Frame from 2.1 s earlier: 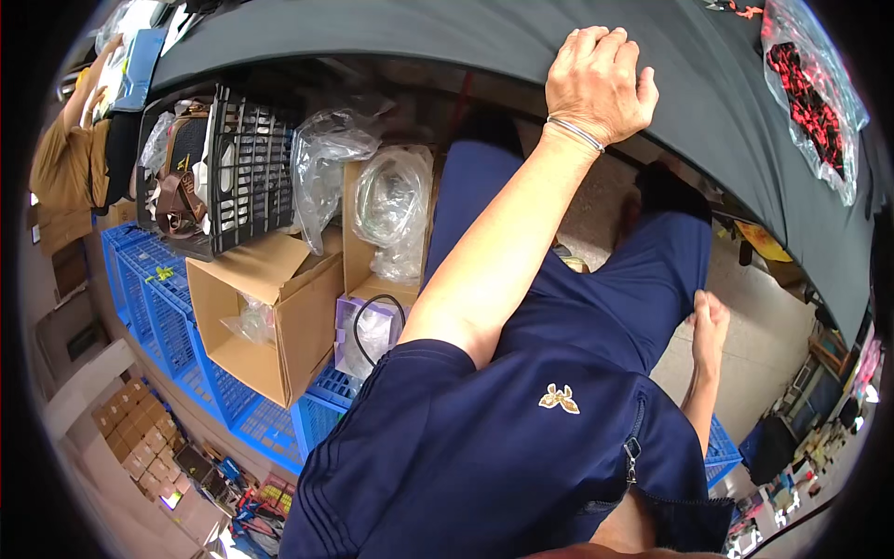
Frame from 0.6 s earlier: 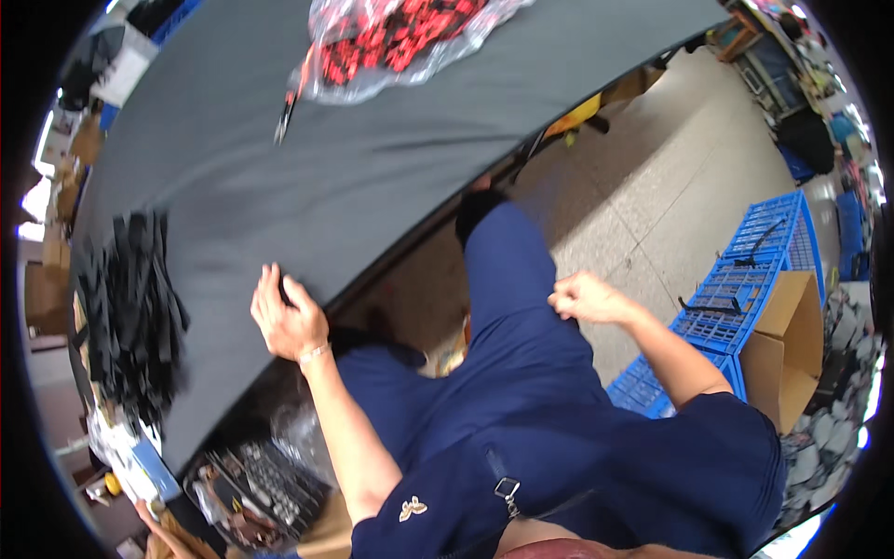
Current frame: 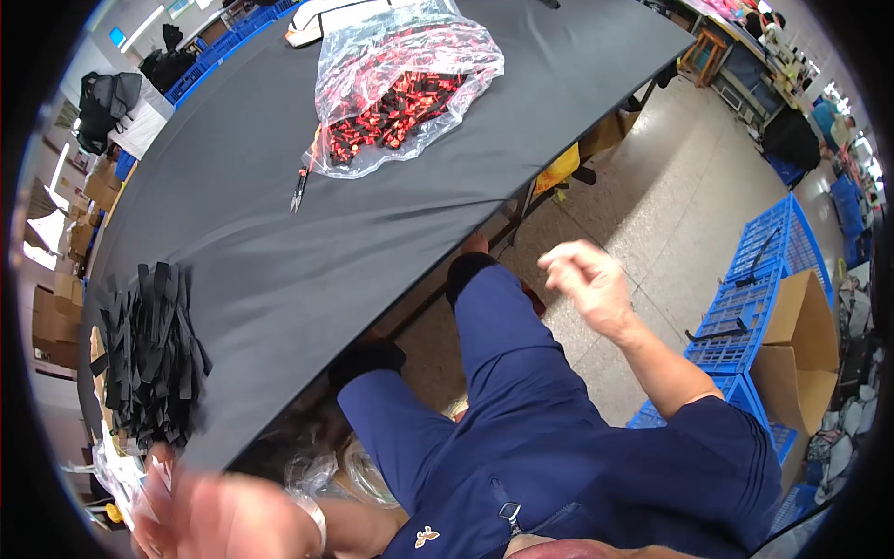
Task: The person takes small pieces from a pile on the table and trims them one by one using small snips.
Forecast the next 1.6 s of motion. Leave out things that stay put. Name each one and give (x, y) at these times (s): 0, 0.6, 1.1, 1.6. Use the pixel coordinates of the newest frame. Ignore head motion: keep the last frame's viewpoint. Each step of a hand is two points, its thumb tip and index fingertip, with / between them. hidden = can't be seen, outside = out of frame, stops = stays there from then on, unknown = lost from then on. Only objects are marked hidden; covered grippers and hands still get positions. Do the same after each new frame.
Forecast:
left hand: outside/(130, 496) (160, 471)/(128, 406) (146, 480)/(112, 413) (129, 463)/(99, 387)
right hand: (554, 267)/(547, 265) (473, 229)/(475, 226) (461, 240)/(465, 236) (462, 242)/(468, 237)

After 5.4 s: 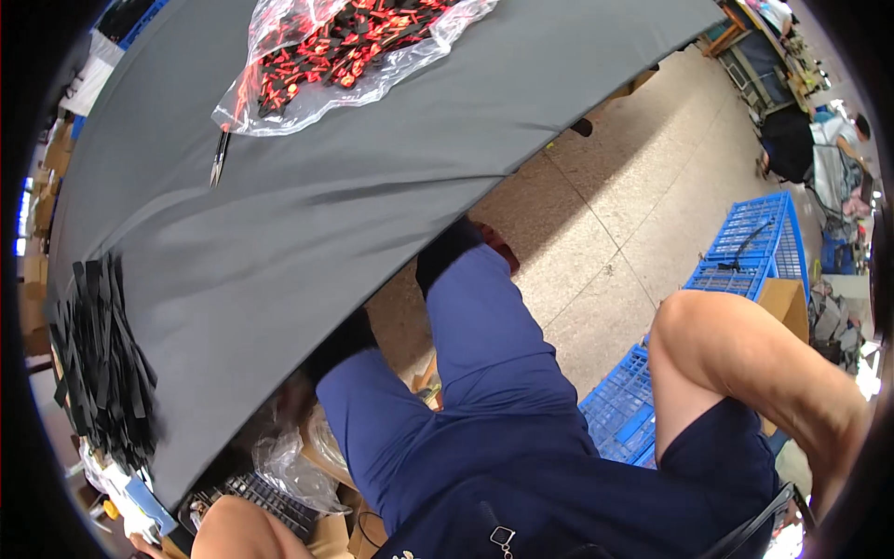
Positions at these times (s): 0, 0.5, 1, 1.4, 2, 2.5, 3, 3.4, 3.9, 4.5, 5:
small black thread snips with orange cord: (219, 157) (219, 157) (219, 157) (219, 157) (219, 157) (219, 157) (219, 157) (223, 140) (268, 133) (361, 130) (490, 142)
right hand: (449, 253)/(450, 250) (604, 427)/(592, 418) (821, 412)/(832, 415) unknown

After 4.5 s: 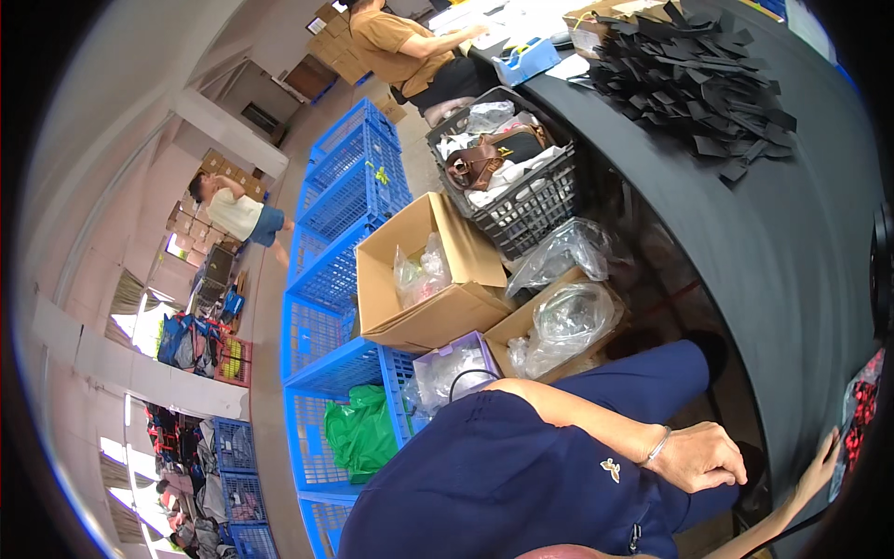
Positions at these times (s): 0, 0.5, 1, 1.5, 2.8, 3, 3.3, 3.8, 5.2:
small black thread snips with orange cord: (829, 437) (795, 522) outside hidden (818, 431) (824, 445) hidden (811, 457) (741, 506)
black and red zipper pull: hidden hidden hidden hidden hidden (806, 398) (805, 390) (782, 428) (740, 477)
left hand: (729, 479)/(739, 478) (774, 467)/(803, 466) unknown

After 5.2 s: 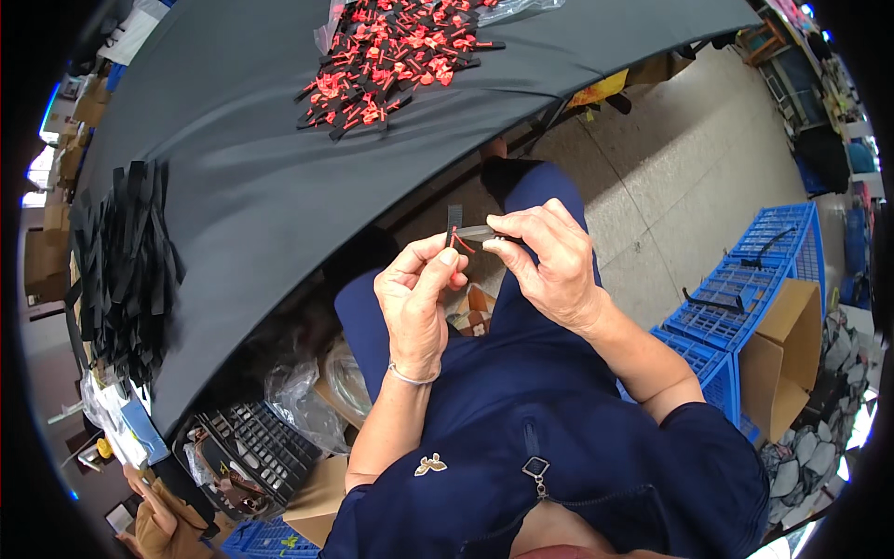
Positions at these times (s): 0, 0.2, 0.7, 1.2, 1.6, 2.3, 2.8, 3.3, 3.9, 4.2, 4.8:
small black thread snips with orange cord: (486, 233) (502, 226) (503, 224) (513, 235) (512, 238) (512, 240) (530, 206) (516, 205) (510, 198) (504, 219) (535, 199)
black and red zipper pull: (454, 233) (464, 243) (479, 258) (479, 239) (484, 245) (483, 247) (499, 235) (355, 307) hidden hidden hidden
left hand: (447, 251)/(451, 236) (459, 257)/(463, 246) (487, 260)/(476, 243) (469, 246)/(477, 234) (470, 251)/(479, 242) (474, 250)/(481, 241) (461, 233)/(491, 241) (356, 319)/(355, 310) (316, 395)/(305, 393) (296, 265)/(290, 243) (331, 171)/(333, 173)
right hand: (495, 244)/(503, 223) (511, 233)/(519, 221) (484, 234)/(496, 239) (519, 246)/(529, 223) (519, 249)/(527, 231) (521, 245)/(527, 231) (512, 218)/(518, 238) (502, 223)/(494, 224) (497, 219)/(493, 222) (483, 230)/(484, 236) (514, 205)/(511, 203)

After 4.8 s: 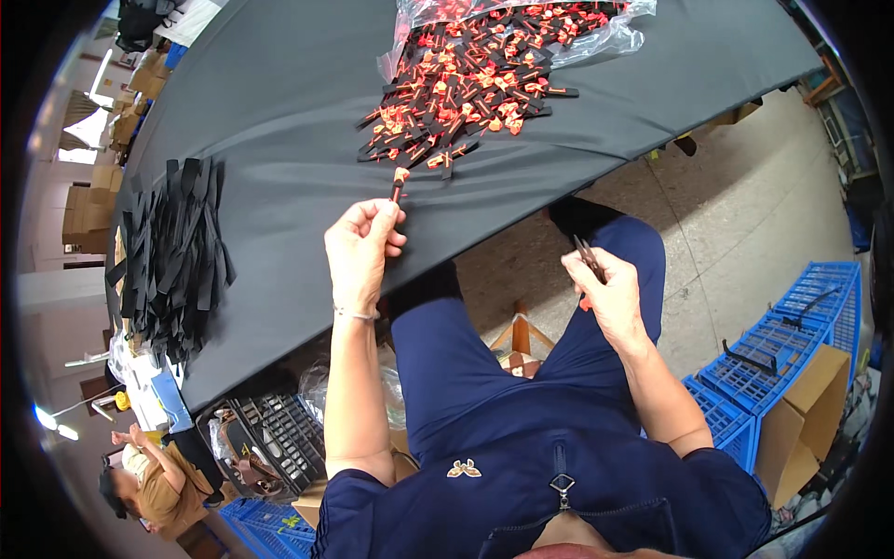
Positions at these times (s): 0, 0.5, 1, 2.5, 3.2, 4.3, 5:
small black thread snips with orange cord: (590, 260) (528, 262) (534, 273) (572, 245) (578, 247) (553, 269) (550, 272)
black and red zipper pull: (398, 189) (501, 258) (516, 259) (527, 260) (532, 273) (514, 255) (529, 266)
left hand: (389, 208)/(391, 210) (484, 280)/(488, 269) (498, 282)/(502, 272) (509, 280)/(514, 272) (515, 287)/(524, 286) (498, 276)/(507, 274) (510, 277)/(517, 274)
right hand: (568, 263)/(565, 260) (537, 274)/(545, 244) (542, 285)/(550, 258) (557, 260)/(561, 235) (550, 257)/(556, 241) (552, 279)/(556, 257) (551, 280)/(558, 264)

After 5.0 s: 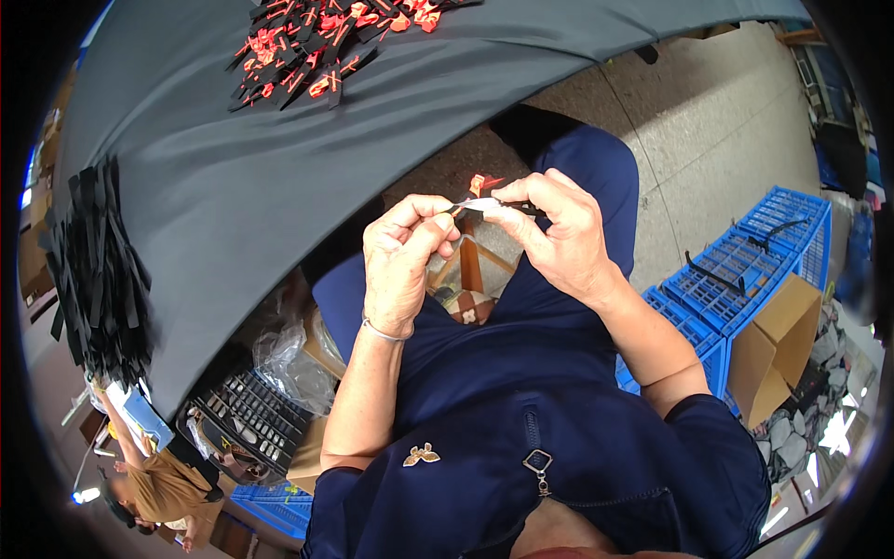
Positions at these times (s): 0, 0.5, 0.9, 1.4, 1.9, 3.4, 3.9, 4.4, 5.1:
small black thread snips with orange cord: (496, 205) (485, 211) (488, 216) (499, 201) (494, 214) (475, 242) (491, 193) (501, 203) (533, 184)
black and red zipper pull: (468, 200) (458, 200) (460, 199) (459, 202) (463, 203) (424, 265) (332, 361) hidden hidden
left hand: (444, 216)/(453, 211) (442, 223)/(453, 213) (447, 227)/(458, 216) (441, 227)/(454, 215) (442, 231)/(454, 219) (402, 292)/(411, 282) (334, 367)/(333, 365) (272, 293)/(262, 281) (295, 117)/(302, 114)
right hand: (497, 216)/(505, 195) (490, 224)/(502, 206) (498, 224)/(507, 205) (501, 214)/(511, 194) (499, 225)/(510, 204) (459, 251)/(453, 219) (475, 210)/(472, 200) (479, 213)/(480, 216) (512, 189)/(511, 193)

